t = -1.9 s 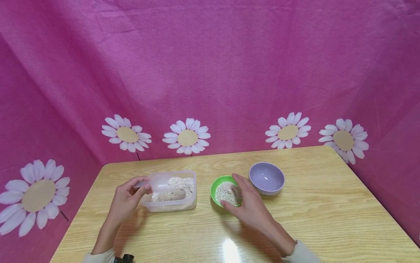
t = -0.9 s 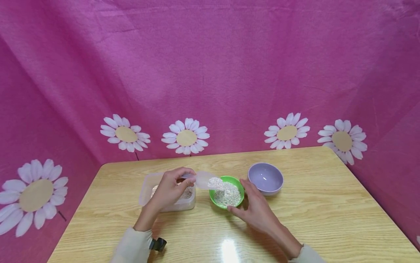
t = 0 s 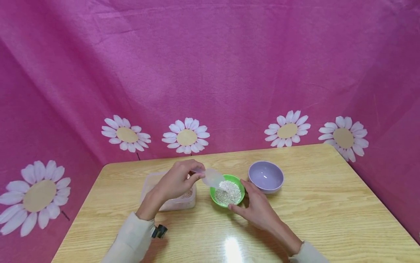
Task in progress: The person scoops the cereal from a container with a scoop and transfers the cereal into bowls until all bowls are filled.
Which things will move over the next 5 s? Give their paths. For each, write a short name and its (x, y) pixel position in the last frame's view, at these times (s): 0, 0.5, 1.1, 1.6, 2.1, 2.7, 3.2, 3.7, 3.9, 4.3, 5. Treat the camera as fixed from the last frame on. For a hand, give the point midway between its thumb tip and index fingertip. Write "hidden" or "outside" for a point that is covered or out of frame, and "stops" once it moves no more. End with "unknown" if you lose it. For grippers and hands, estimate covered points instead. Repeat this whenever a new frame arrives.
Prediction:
translucent plastic scoop: (211, 177) (205, 176) (183, 175) (160, 178) (151, 181) (158, 183) (171, 189) (167, 188) (161, 186) (157, 181) (174, 176)
left hand: (208, 173) (201, 172) (177, 172) (156, 177) (147, 178) (159, 179) (170, 187) (163, 183) (158, 181) (152, 179) (169, 174)
right hand: (237, 189) (237, 189) (228, 182) (208, 183) (193, 186) (192, 185) unknown

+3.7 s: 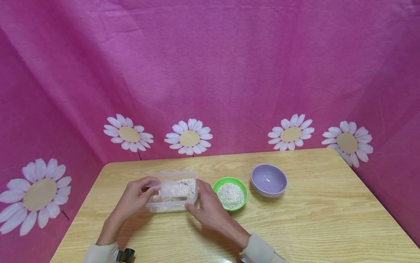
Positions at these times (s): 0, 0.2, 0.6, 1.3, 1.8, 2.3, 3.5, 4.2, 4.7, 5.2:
translucent plastic scoop: (169, 189) (163, 187) (159, 182) (176, 178) (204, 173) (229, 171) (257, 171) (234, 168) (197, 169) (167, 176)
left hand: (165, 184) (160, 182) (154, 179) (171, 175) (198, 170) (223, 168) (251, 165) (230, 165) (190, 166) (163, 174)
right hand: (195, 187) (197, 187) (201, 185) (218, 183) (244, 178) (269, 177) (276, 181) (279, 178) (256, 172) (223, 180)

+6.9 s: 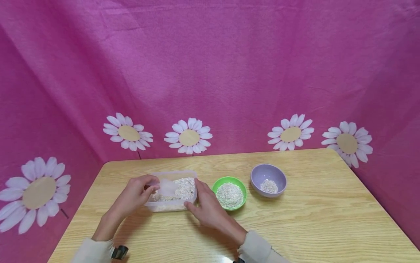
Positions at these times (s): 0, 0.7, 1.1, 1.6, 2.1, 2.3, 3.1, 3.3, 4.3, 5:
translucent plastic scoop: (165, 188) (174, 192) (173, 190) (164, 184) (158, 182) (163, 180) (196, 172) (209, 171) (247, 173) (255, 170)
left hand: (165, 184) (171, 187) (170, 186) (159, 183) (154, 182) (158, 180) (190, 171) (203, 169) (240, 169) (250, 164)
right hand: (194, 186) (194, 186) (194, 187) (201, 185) (211, 183) (216, 182) (244, 179) (253, 178) (276, 182) (276, 182)

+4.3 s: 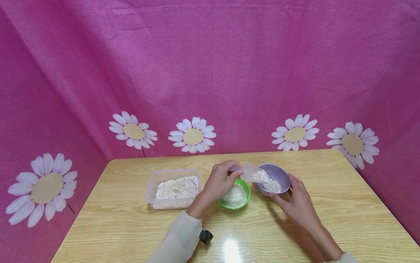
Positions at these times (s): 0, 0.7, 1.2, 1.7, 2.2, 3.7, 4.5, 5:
translucent plastic scoop: (250, 172) (258, 170) (255, 169) (225, 165) (193, 168) (160, 180) (177, 187) (180, 189)
left hand: (244, 169) (253, 164) (249, 164) (218, 162) (186, 166) (160, 177) (175, 183) (177, 185)
right hand: (279, 182) (279, 182) (280, 182) (272, 175) (240, 178) (198, 186) stops

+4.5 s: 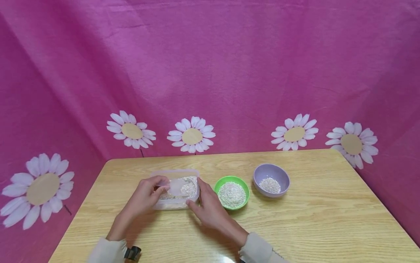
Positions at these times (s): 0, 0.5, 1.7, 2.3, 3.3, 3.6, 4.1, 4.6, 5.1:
translucent plastic scoop: (176, 188) (178, 189) (163, 178) (188, 173) (241, 172) (249, 172) (256, 170) (256, 167) (232, 166)
left hand: (174, 184) (176, 185) (159, 178) (184, 173) (235, 168) (244, 168) (251, 166) (251, 163) (225, 163)
right hand: (197, 185) (197, 186) (209, 181) (231, 180) (275, 178) (282, 182) (280, 182) (280, 182) (282, 176)

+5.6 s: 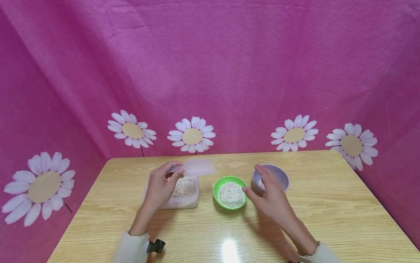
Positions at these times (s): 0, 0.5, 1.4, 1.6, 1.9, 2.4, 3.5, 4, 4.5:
translucent plastic scoop: (195, 168) (169, 174) (159, 183) (162, 186) (168, 187) (175, 189) (174, 183) (159, 177) (168, 174)
left hand: (188, 167) (165, 174) (158, 181) (162, 182) (166, 183) (174, 186) (169, 180) (153, 177) (162, 175)
right hand: (251, 174) (219, 183) (196, 188) (196, 186) (197, 186) (197, 186) (199, 185) (205, 182) (217, 181)

